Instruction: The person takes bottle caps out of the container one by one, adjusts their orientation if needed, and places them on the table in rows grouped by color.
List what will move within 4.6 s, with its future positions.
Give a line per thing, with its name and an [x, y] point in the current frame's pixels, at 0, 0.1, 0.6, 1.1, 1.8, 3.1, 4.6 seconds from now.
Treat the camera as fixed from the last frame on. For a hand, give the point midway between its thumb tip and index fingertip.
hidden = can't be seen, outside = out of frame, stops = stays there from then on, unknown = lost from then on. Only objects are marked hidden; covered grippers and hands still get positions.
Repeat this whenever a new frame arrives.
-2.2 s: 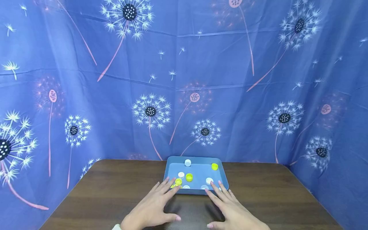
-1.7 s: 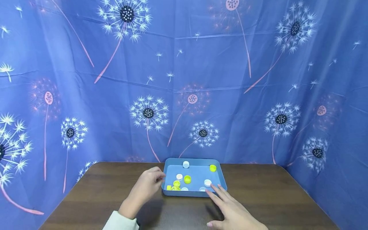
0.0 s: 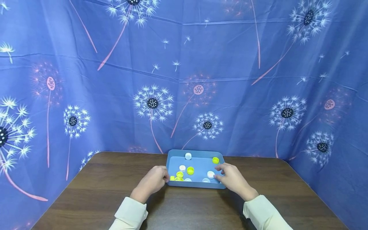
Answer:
white bottle cap with green logo: [210, 174] [210, 174] [211, 175] [210, 175] [210, 171] [198, 202] [197, 198]
right hand: [219, 175] [216, 175] [214, 178] [214, 178] [211, 173] [204, 207] [201, 198]

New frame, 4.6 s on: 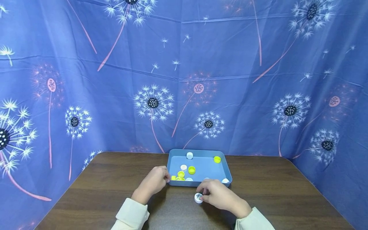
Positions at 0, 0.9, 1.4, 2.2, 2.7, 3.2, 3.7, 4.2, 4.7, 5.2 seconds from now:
yellow bottle cap: [191, 170] [191, 170] [191, 170] [192, 171] [194, 170] [200, 168] [206, 179] [208, 191] [212, 196] [208, 204]
right hand: [202, 198] [202, 171] [197, 172] [194, 174] [196, 172] [200, 169] [206, 181] [210, 196] [215, 201] [211, 208]

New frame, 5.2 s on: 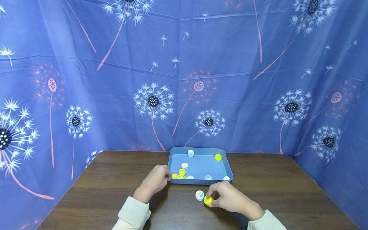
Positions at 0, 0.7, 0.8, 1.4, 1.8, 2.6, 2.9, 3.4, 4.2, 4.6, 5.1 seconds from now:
yellow bottle cap: [209, 201] [202, 209] stops
right hand: [212, 205] [208, 214] [208, 215] [208, 211] [214, 191] [216, 176] [214, 179] [210, 178] [210, 179] [209, 179] [214, 174]

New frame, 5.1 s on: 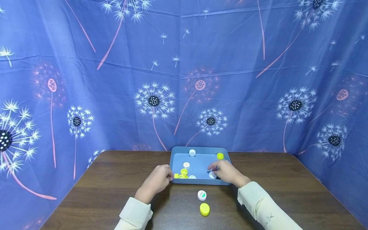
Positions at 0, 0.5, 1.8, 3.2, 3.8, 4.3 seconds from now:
white bottle cap with pink print: [213, 175] [212, 176] [213, 171] [216, 192] [212, 195] [212, 195]
right hand: [216, 174] [213, 177] [214, 172] [219, 197] [218, 200] [218, 200]

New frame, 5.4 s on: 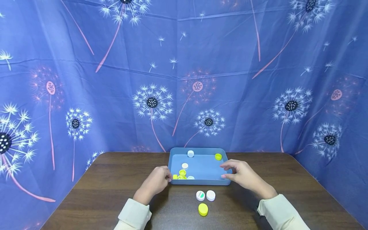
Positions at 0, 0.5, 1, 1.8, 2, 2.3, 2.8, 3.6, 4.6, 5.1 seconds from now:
plain white bottle cap: [228, 176] [228, 176] [227, 176] hidden hidden hidden [223, 172] [220, 171] [224, 180] [224, 186]
right hand: [225, 173] [231, 173] [231, 176] [232, 176] [230, 177] [231, 177] [226, 176] [219, 174] [223, 183] [226, 190]

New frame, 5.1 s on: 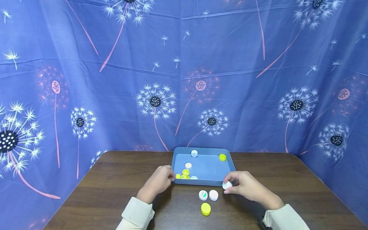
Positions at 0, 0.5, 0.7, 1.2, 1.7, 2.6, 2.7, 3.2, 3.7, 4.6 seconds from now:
plain white bottle cap: [227, 186] [226, 190] [226, 194] [226, 196] stops
right hand: [229, 190] [228, 193] [229, 198] [229, 202] [229, 201] [225, 194] [224, 193] [214, 181] [202, 177] [193, 183]

